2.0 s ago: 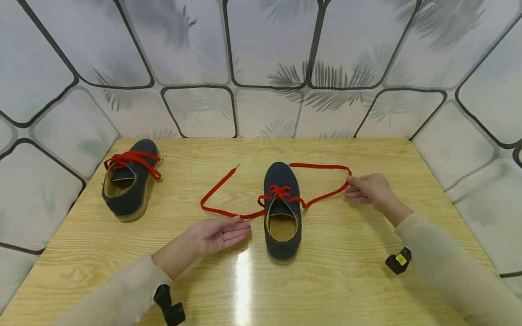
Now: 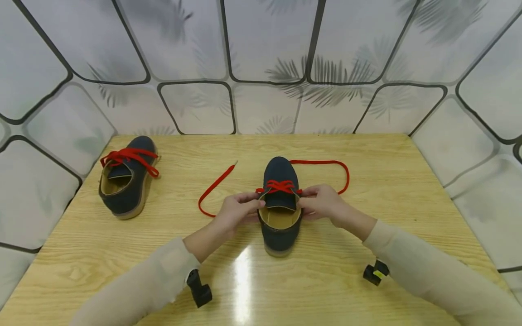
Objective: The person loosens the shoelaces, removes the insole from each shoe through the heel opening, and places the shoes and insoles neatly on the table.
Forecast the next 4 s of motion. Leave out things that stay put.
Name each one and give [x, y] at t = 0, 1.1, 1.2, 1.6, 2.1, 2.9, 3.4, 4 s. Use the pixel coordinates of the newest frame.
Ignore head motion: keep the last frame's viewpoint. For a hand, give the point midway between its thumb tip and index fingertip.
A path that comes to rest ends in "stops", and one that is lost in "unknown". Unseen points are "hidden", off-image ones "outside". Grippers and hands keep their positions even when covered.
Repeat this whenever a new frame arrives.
right hand: [298, 200] [301, 198] [300, 198] [302, 198] [297, 199] [293, 198] [285, 198] [275, 202]

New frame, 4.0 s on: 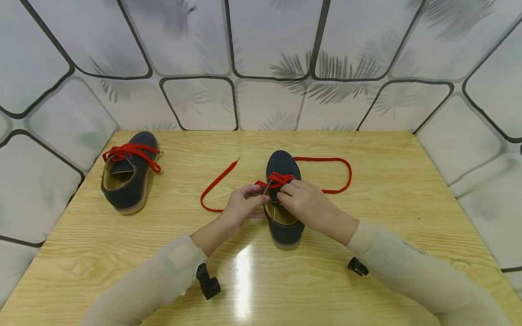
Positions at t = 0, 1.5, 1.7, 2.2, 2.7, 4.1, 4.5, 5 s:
left hand: [267, 193] [268, 196] [270, 198] [269, 191] [279, 185] stops
right hand: [278, 200] [286, 181] [286, 179] [286, 179] [286, 178] [291, 202] [296, 202] [293, 208]

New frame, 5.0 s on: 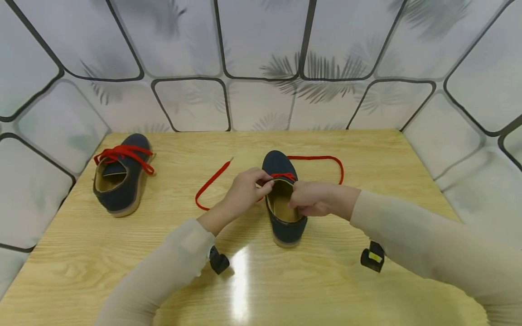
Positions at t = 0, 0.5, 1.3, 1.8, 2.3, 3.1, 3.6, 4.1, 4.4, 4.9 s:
navy shoe with untied red laces: [284, 197] [285, 198] [288, 194] [288, 194] [293, 195] [297, 197] stops
tan insole: hidden hidden hidden hidden hidden hidden [299, 201] [297, 204] [297, 208] [299, 215]
left hand: [273, 184] [275, 184] [282, 187] [282, 187] [285, 189] [289, 191] [284, 188] stops
right hand: [286, 204] [285, 195] [290, 207] [290, 211] [295, 216] [305, 207] [297, 213] [297, 218] [297, 226] [301, 235]

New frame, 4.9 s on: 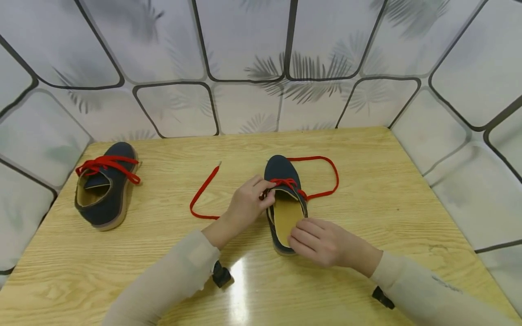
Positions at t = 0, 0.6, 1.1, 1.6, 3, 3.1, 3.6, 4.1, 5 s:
navy shoe with untied red laces: [285, 203] [284, 203] [284, 201] [284, 200] [285, 201] [285, 201] [285, 201] [285, 198] [289, 190]
tan insole: [289, 219] [304, 237] [330, 232] [359, 227] [379, 215] [381, 213] [383, 212] [381, 211] [378, 206]
left hand: [274, 189] [273, 189] [274, 187] [273, 185] [273, 186] [273, 186] [274, 185] [274, 181] [277, 174]
right hand: [291, 239] [324, 275] unknown

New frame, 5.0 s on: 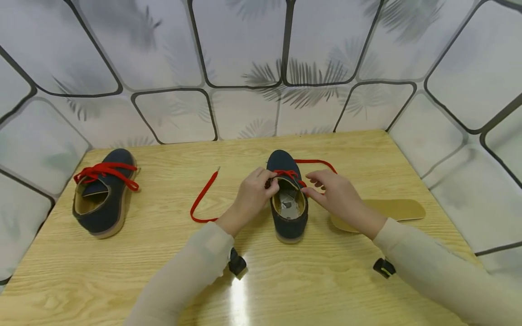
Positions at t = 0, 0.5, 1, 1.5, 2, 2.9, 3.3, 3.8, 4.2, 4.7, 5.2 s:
navy shoe with untied red laces: [287, 195] [289, 189] [294, 179] [304, 170] [312, 165] [337, 162] [360, 160] [378, 155] stops
left hand: [276, 178] [278, 173] [286, 163] [297, 154] [304, 149] [331, 158] [358, 163] [364, 170] [342, 169] [318, 170] [289, 173]
right hand: [306, 185] [298, 181] [305, 169] [316, 158] [322, 149] [353, 148] [373, 147] [396, 141] [401, 143] [395, 134] [370, 136]

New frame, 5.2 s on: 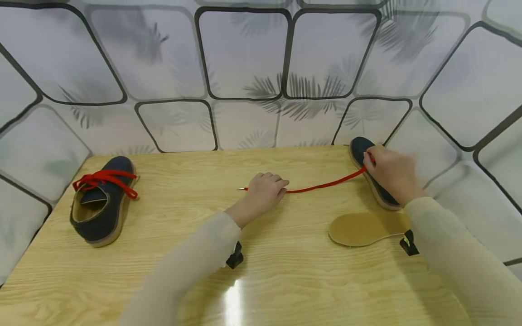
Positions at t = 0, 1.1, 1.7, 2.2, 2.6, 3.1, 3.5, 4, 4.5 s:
left hand: [287, 186] [224, 188] [173, 193] [124, 195] [86, 197] [65, 203] [73, 207] [78, 212] [85, 214]
right hand: [368, 153] [286, 170] [244, 178] [207, 180] [165, 184] [123, 196] [108, 200] [117, 201] [123, 201]

